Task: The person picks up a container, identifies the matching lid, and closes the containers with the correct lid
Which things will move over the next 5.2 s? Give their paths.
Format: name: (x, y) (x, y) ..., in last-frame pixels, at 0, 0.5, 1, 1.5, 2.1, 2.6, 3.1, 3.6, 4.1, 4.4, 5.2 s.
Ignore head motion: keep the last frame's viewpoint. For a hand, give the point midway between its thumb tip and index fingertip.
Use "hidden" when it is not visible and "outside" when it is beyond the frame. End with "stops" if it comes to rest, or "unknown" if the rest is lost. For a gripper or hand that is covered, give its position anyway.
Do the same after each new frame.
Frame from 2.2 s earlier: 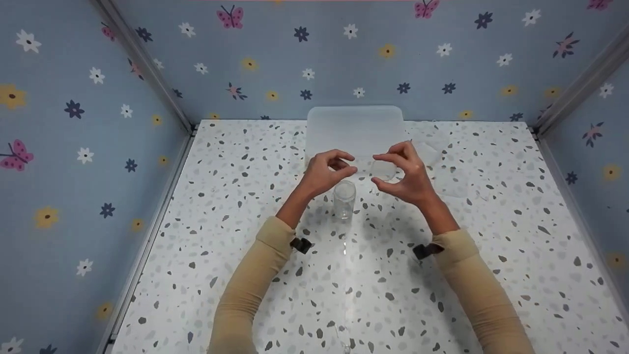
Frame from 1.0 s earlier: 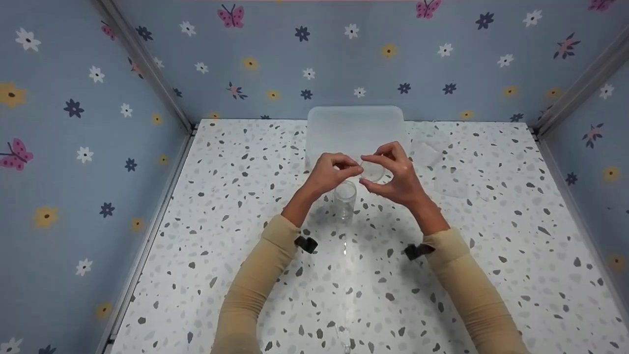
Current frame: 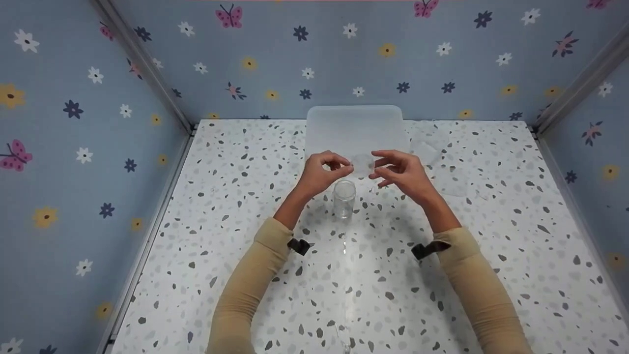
small round clear lid: (363, 165) (364, 167) (362, 165) (361, 166) (358, 165) (360, 169) (362, 171) (374, 168) (380, 164) (376, 164) (356, 173)
left hand: (344, 163) (346, 165) (345, 161) (347, 163) (344, 162) (348, 165) (349, 166) (336, 165) (317, 170) (316, 177) (315, 188)
right hand: (366, 158) (366, 161) (365, 159) (362, 161) (365, 159) (360, 166) (361, 169) (371, 165) (377, 162) (372, 161) (352, 172)

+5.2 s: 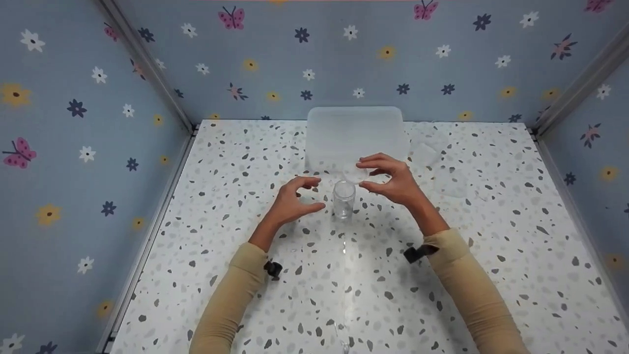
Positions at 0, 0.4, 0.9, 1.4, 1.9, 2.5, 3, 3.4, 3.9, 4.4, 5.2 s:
small round clear lid: (356, 173) (347, 183) (345, 188) stops
left hand: (315, 188) (315, 189) (313, 189) (315, 188) (315, 189) (315, 189) (315, 189) (313, 189) (303, 190) (295, 190) (293, 188)
right hand: (352, 172) (344, 181) (341, 186) (342, 187) (341, 188) (341, 185) (340, 187) (341, 184) (338, 177) (331, 180) (322, 190)

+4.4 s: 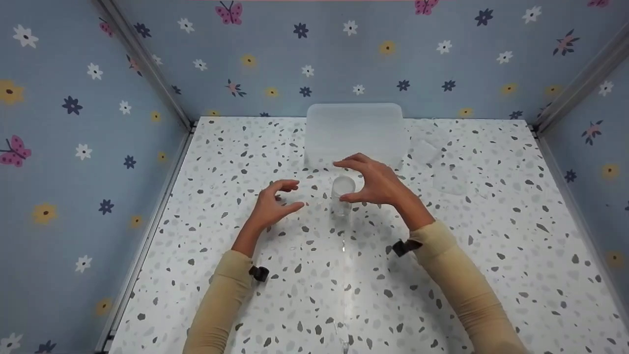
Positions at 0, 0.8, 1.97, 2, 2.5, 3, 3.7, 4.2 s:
small round clear lid: (343, 186) (343, 186) (342, 186) (343, 185) (354, 165) (371, 158) (382, 160) (378, 160)
clear cylindrical jar: (342, 197) (342, 197) (342, 195) (342, 194) (348, 176) (351, 172) stops
left hand: (294, 188) (292, 186) (293, 186) (293, 186) (293, 185) (294, 181) (300, 175) (320, 169)
right hand: (330, 178) (321, 188) (326, 189) (326, 188) (333, 169) (344, 159) (359, 155) (355, 156)

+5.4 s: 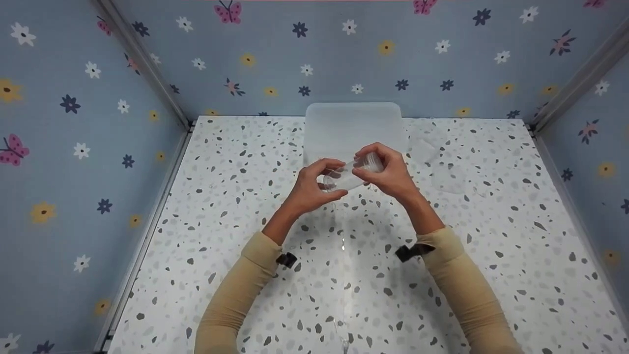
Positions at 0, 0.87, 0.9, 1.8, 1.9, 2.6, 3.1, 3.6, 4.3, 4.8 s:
right hand: (348, 159) (357, 149) (358, 148) (365, 158) (363, 159) (360, 164) (361, 160) (366, 158) (362, 164) (362, 162)

